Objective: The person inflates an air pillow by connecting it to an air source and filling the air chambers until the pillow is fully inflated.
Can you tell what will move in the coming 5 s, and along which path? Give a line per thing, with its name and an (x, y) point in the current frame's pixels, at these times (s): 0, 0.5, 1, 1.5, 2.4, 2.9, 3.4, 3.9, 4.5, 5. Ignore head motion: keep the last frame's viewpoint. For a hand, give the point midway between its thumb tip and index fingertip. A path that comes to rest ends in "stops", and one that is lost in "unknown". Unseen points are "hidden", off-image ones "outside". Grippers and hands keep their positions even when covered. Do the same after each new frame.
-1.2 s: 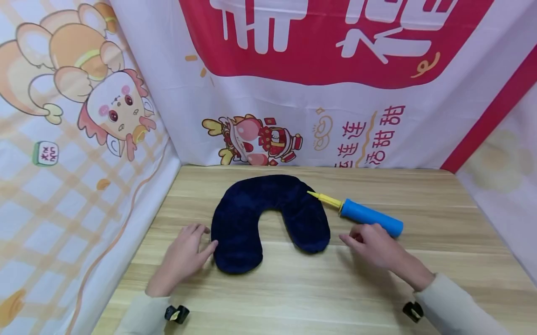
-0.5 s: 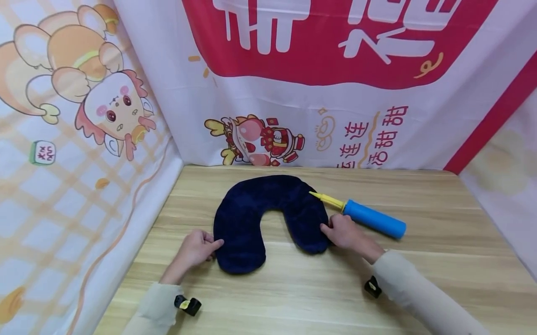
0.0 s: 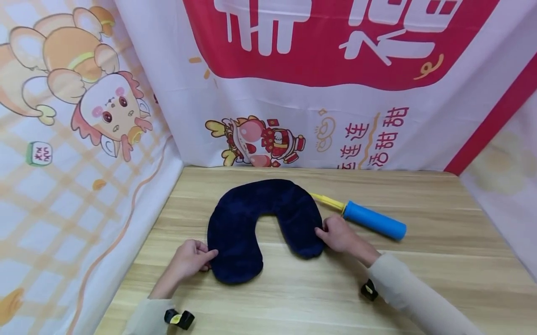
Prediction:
navy U-shaped inflatable neck pillow: (264, 198) (264, 206) (265, 207) (265, 208) (268, 209) (286, 217) (287, 218) (295, 225) (299, 237) (298, 244)
left hand: (210, 253) (204, 259) (205, 256) (202, 239) (197, 244) (204, 215) (202, 238) (211, 219) (210, 261) (216, 266)
right hand: (316, 232) (318, 247) (312, 228) (313, 243) (315, 232) (316, 261) (318, 230) (318, 242) (318, 234) (316, 234)

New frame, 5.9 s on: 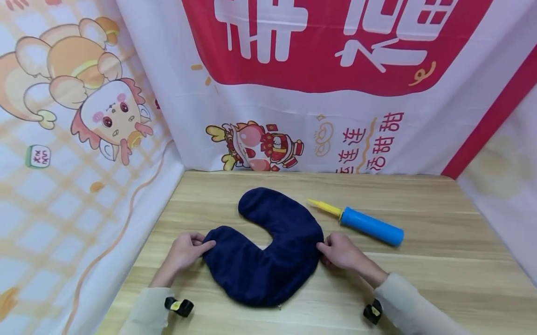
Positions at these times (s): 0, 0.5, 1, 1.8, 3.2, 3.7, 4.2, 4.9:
navy U-shaped inflatable neck pillow: (284, 262) (276, 239) stops
left hand: (208, 242) (205, 220) (209, 235) (255, 267) (261, 266) stops
right hand: (317, 252) (307, 231) (308, 238) (289, 267) (267, 266) (267, 265) (268, 264) (271, 268)

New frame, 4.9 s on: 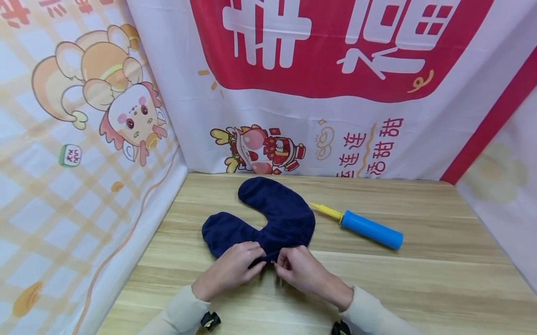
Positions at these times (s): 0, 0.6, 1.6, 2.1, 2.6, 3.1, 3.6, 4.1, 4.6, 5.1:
navy U-shaped inflatable neck pillow: (278, 238) (277, 238) (276, 237) (277, 236) (276, 236) (271, 236) (270, 235) (265, 236) (262, 234) (259, 234)
left hand: (262, 261) (262, 261) (265, 262) (266, 261) (264, 261) (271, 259) (273, 257) (261, 254) (275, 247) (269, 246)
right hand: (274, 267) (279, 264) (278, 263) (277, 263) (282, 259) (281, 258) (284, 259) (290, 251) (286, 248) (291, 239)

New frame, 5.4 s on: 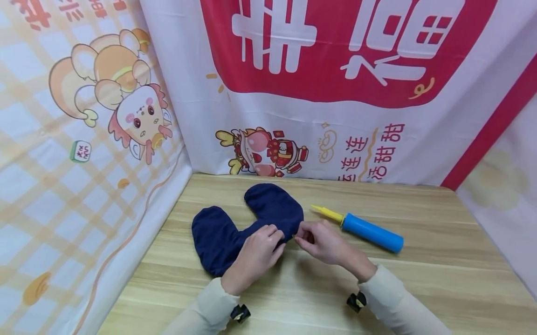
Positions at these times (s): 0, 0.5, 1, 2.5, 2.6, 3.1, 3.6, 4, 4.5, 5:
navy U-shaped inflatable neck pillow: (262, 234) (264, 236) (270, 248) (264, 253) stops
left hand: (280, 243) (280, 250) (266, 271) (241, 252) (241, 250) (246, 247) (270, 252) (269, 253) (269, 254) (273, 252)
right hand: (293, 241) (306, 231) (315, 240) (295, 245) (294, 245) (291, 235) (287, 234) (279, 250) (275, 258) (274, 252)

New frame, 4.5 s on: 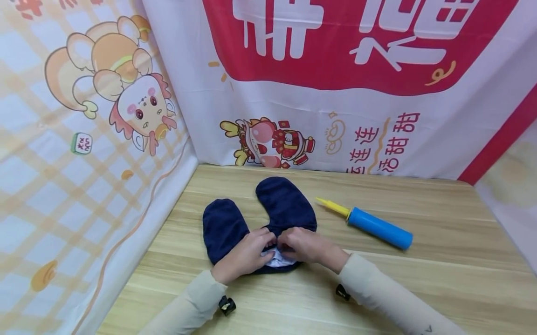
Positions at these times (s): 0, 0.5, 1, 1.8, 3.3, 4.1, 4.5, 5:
navy U-shaped inflatable neck pillow: (267, 245) (267, 243) (267, 239) (263, 228) (267, 220) stops
blue hand pump with yellow nozzle: (370, 224) (370, 224) (370, 224) (371, 223) (367, 226) (345, 235) (342, 236) (341, 238)
left hand: (272, 249) (275, 247) (278, 239) (273, 228) (278, 217) stops
right hand: (277, 252) (277, 247) (279, 236) (357, 217) (361, 226) (340, 235) (337, 236) (334, 237)

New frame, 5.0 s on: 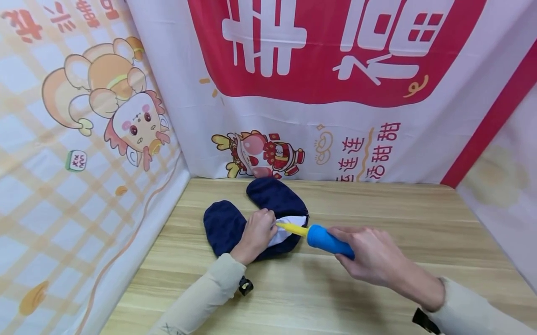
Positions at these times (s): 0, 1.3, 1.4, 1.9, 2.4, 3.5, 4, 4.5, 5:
navy U-shaped inflatable neck pillow: (262, 231) (263, 236) (263, 236) (262, 239) (262, 241) (261, 245) (256, 229) stops
blue hand pump with yellow nozzle: (332, 244) (334, 249) (334, 249) (335, 248) (338, 247) (335, 249) (320, 242) (312, 245) (314, 249)
left hand: (270, 226) (274, 228) (272, 229) (272, 233) (275, 232) (272, 234) (269, 222) (282, 228) (284, 220)
right hand: (325, 243) (330, 252) (330, 251) (330, 251) (333, 250) (329, 251) (314, 242) (307, 245) (312, 253)

